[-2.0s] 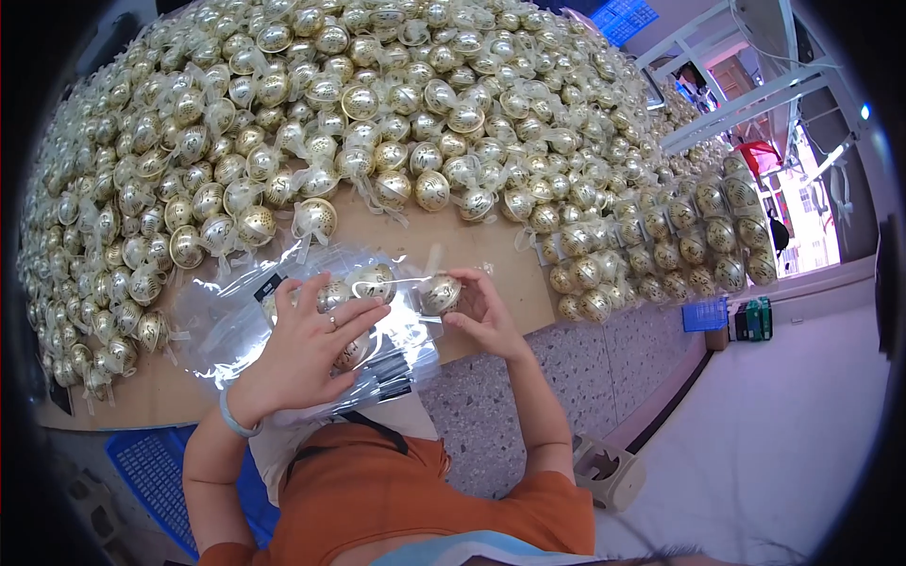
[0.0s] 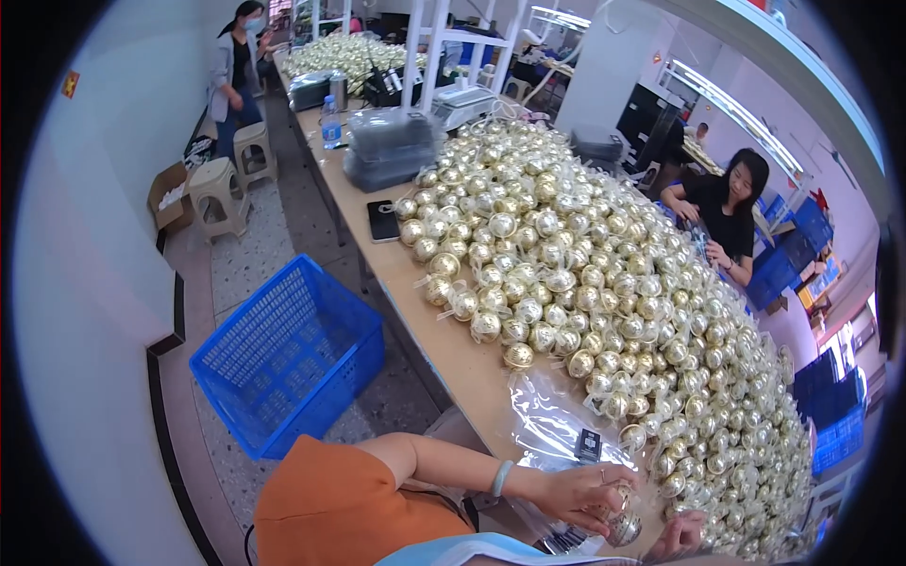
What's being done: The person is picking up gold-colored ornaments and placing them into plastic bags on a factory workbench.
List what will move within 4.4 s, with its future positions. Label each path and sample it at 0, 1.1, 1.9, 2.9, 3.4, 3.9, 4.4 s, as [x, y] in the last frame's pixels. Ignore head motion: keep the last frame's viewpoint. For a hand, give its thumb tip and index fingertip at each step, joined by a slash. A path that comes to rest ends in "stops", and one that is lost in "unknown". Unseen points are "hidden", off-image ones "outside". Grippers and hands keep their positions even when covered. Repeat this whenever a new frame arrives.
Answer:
clear plastic bag with black label: [612, 515] [612, 504] [626, 499] [645, 498] [646, 564] outside outside
clear plastic bag with black label: [555, 422] [555, 422] [555, 422] [555, 422] [555, 422] [557, 426] [558, 447]
left hand: [598, 534]/[613, 511] [595, 494]/[608, 478] [599, 488]/[614, 483] [605, 497]/[608, 499] [635, 545]/[644, 546] [555, 436]/[572, 396] [549, 443]/[573, 392]
right hand: [667, 521]/[667, 528] [627, 521]/[649, 506] [612, 516]/[631, 510] [647, 509]/[673, 495] outside/[661, 558] unknown

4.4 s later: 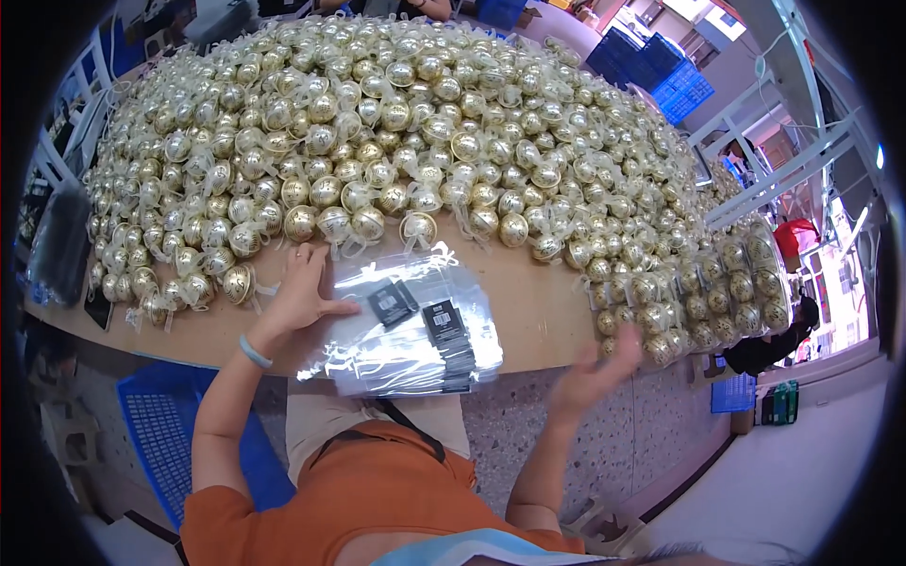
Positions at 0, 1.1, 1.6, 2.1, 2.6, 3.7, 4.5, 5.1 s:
clear plastic bag with black label: [365, 304] [437, 329] [413, 329] [406, 316] [388, 331] [360, 370] [349, 392] [323, 345]
left hand: [355, 309]/[328, 247] [435, 288]/[431, 279] [430, 378]/[443, 342] [424, 371]/[431, 315] [360, 351]/[332, 251] [329, 386]/[320, 356] [307, 369]/[326, 368] [349, 403]/[325, 427]
right hand: [590, 348]/[628, 334] [520, 319]/[536, 322] [455, 387]/[434, 353] [440, 329]/[469, 296] [436, 372]/[461, 297] [389, 372]/[390, 339] [381, 392]/[403, 378] [378, 396]/[382, 382]

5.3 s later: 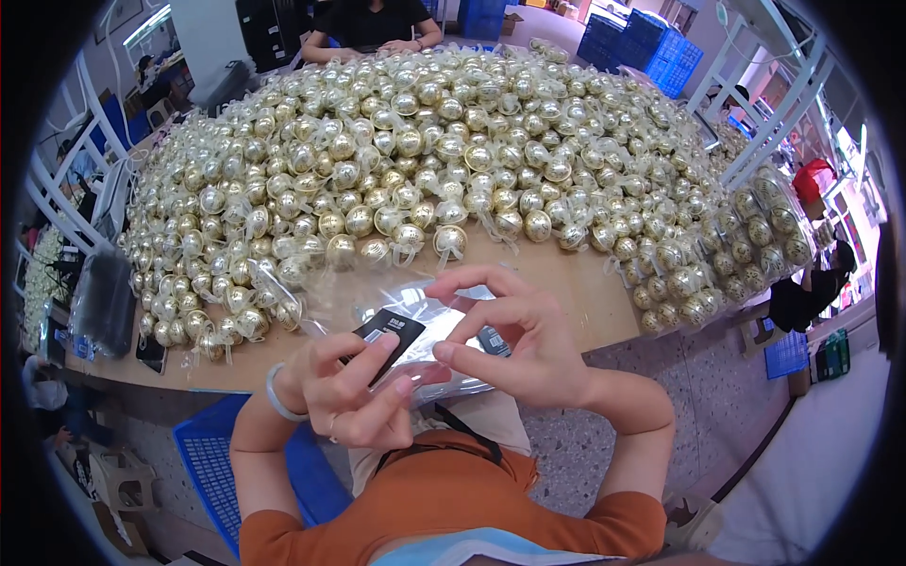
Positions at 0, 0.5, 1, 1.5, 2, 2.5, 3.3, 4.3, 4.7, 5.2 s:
clear plastic bag with black label: [371, 323] [386, 338] [424, 378] [368, 294] [433, 323] [458, 330] [450, 328] [447, 328] [462, 325] [463, 323]
gold ball ornament: hidden hidden [427, 206] [410, 206] [515, 180] [555, 306] [433, 327] [430, 320] [418, 313] [422, 306]
gold ball ornament: hidden hidden hidden hidden hidden hidden [421, 215] [422, 210] [578, 298] [575, 297]
left hand: [392, 376]/[386, 399] [450, 402]/[390, 429] [436, 414]/[381, 420] [305, 323]/[308, 323] [404, 350]/[362, 315] [441, 382]/[460, 349] [441, 381]/[456, 339] [447, 384]/[463, 339] [442, 379]/[450, 328] [438, 371]/[442, 321]
right hand: [443, 356]/[442, 350] [445, 377]/[423, 330] [463, 450]/[436, 381] [390, 224]/[400, 193] [504, 201]/[510, 170] [558, 325]/[565, 293] [446, 344]/[444, 315] [408, 207]/[409, 174] [565, 302]/[591, 274] [572, 322]/[578, 279]

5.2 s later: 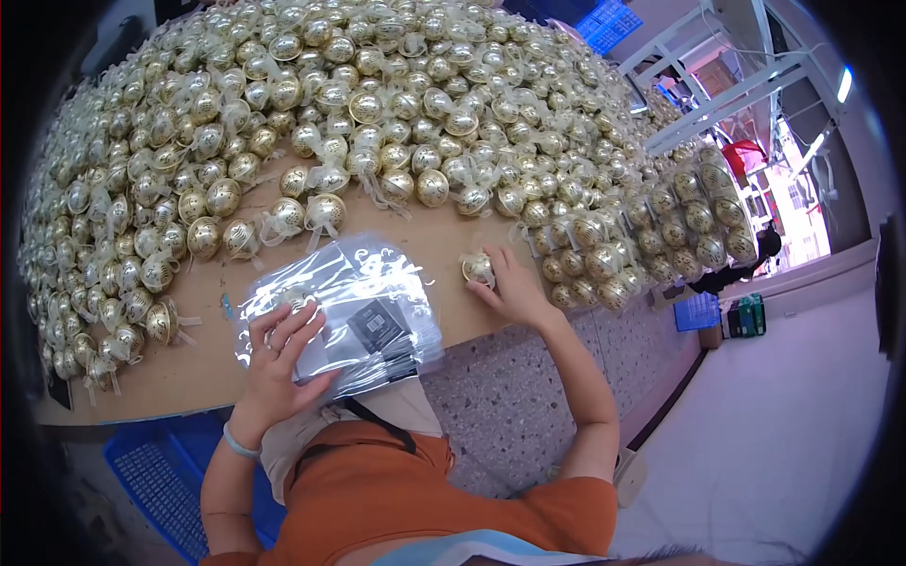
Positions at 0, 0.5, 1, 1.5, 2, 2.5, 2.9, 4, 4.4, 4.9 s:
gold ball ornament: [478, 267] [409, 336] [319, 355] [316, 351] [308, 348] hidden hidden hidden hidden hidden
gold ball ornament: [324, 212] [324, 212] [324, 212] [320, 216] [470, 286] [342, 301] [342, 296] [335, 293] [331, 297] [343, 293]
gold ball ornament: [395, 187] [395, 187] [395, 187] [395, 187] [395, 187] [395, 187] [395, 187] [417, 311] [363, 336] [353, 333]
left hand: [326, 371]/[322, 316] [329, 380]/[315, 317] [337, 382]/[344, 335] [343, 381]/[348, 330] [337, 378]/[341, 314] [331, 380]/[355, 335] [334, 379]/[355, 330] [330, 372]/[341, 315] [332, 374]/[359, 332] [353, 373]/[367, 336]
right hand: [475, 295]/[482, 246] [427, 350]/[403, 306] [366, 355]/[350, 339] [325, 238]/[327, 202] [464, 301]/[478, 264] [355, 323]/[350, 287] [427, 243]/[407, 216] [430, 324]/[424, 273] [385, 348]/[360, 314] [478, 218]/[472, 191]

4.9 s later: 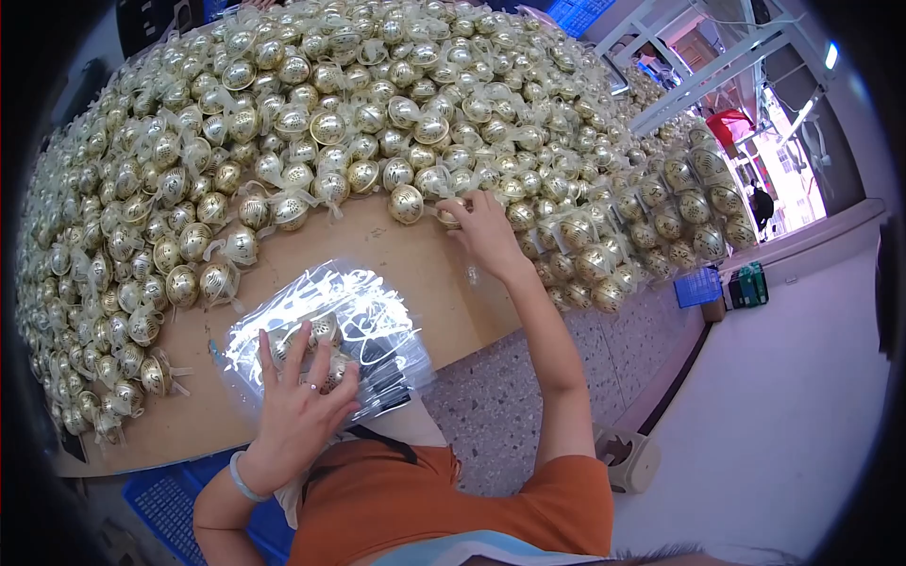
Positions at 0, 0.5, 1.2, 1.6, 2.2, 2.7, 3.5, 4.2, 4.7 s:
clear plastic bag with black label: [333, 351] [330, 351] [327, 346] [330, 346] [328, 343] [329, 341] [336, 346] [309, 390] [341, 399]
gold ball ornament: [450, 212] [463, 260] [440, 293] [352, 312] [351, 313] [353, 310] [350, 311] hidden hidden
gold ball ornament: hidden hidden [489, 206] [489, 206] [445, 185] [430, 272] [375, 354] [329, 407] [356, 431]
left hand: [344, 407]/[351, 371] [351, 400]/[346, 375] [349, 394]/[343, 336] [353, 399]/[365, 348] [355, 396]/[365, 346] [352, 394]/[362, 345] [349, 393]/[364, 334] [331, 428]/[284, 374] [358, 433]/[324, 412]
right hand: [454, 228]/[444, 201] [475, 268]/[463, 235] [440, 313]/[445, 270] [365, 337]/[367, 289] [439, 209]/[446, 170] [426, 293]/[428, 240] [412, 342]/[395, 331] [358, 410]/[327, 358] [352, 373]/[319, 351]

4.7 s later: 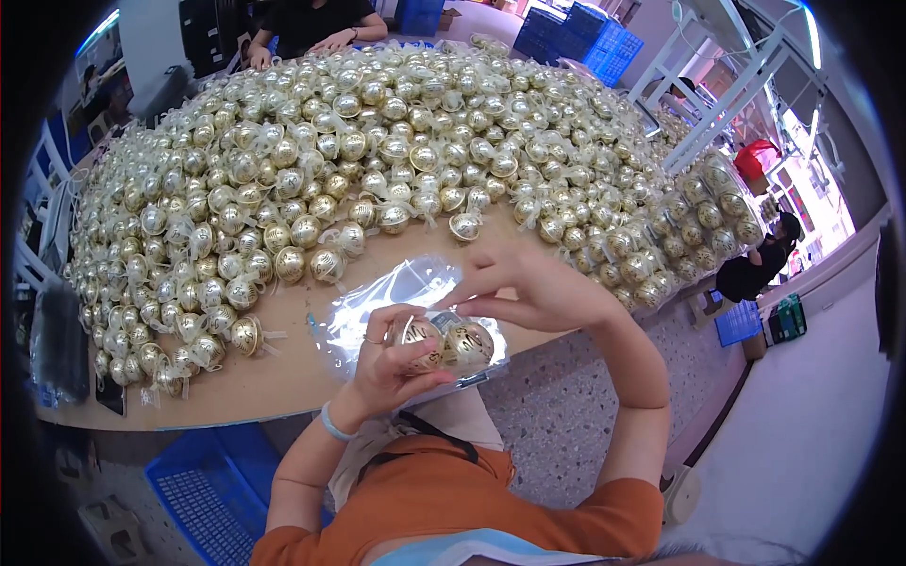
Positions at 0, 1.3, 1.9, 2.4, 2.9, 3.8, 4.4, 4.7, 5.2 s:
clear plastic bag with black label: [443, 345] [436, 355] [431, 328] [442, 308] [524, 337] [643, 231] stops
clear plastic bag with black label: hidden [499, 354] [499, 354] [499, 354] [499, 354] [416, 342] [425, 317] [414, 328] [410, 331]
left hand: [450, 382]/[435, 342] [399, 353]/[368, 321] [395, 357]/[391, 363] [439, 357]/[440, 367] [515, 316]/[532, 284] [392, 314]/[381, 282] [415, 271]/[413, 257] [429, 373]/[439, 330] [424, 344]/[402, 297]
right hand: [465, 307]/[444, 287] [456, 381]/[444, 329] [455, 346]/[453, 333] [470, 318]/[472, 286] [525, 356]/[531, 292] [644, 279]/[663, 269] [476, 292]/[494, 267] [463, 377]/[446, 352] [445, 322]/[470, 291]

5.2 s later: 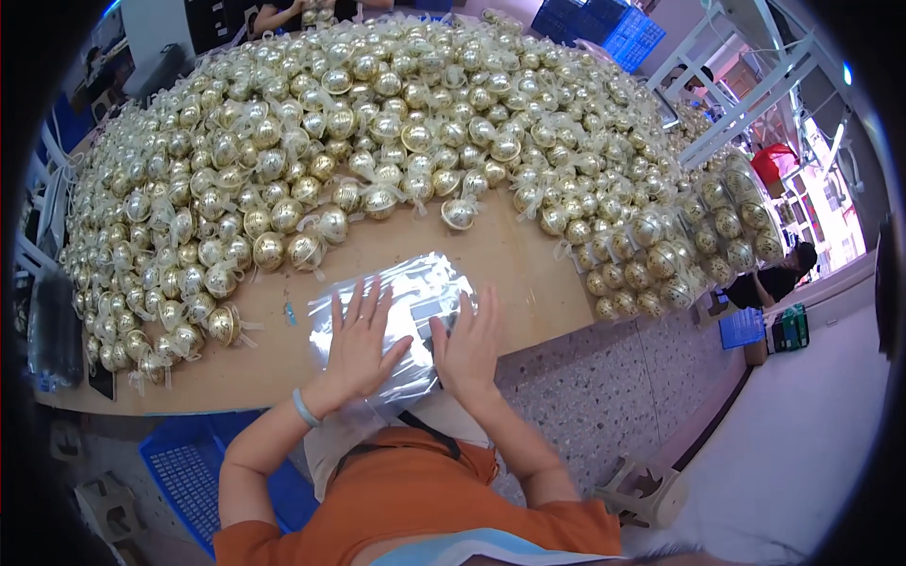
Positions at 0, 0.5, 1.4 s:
clear plastic bag with black label: [389, 328] [352, 366] [363, 395]
left hand: [407, 340]/[386, 288] [317, 383]/[270, 286] [350, 424]/[315, 411]
right hand: [430, 317]/[459, 286] [383, 391]/[407, 332] [393, 426]/[382, 380]

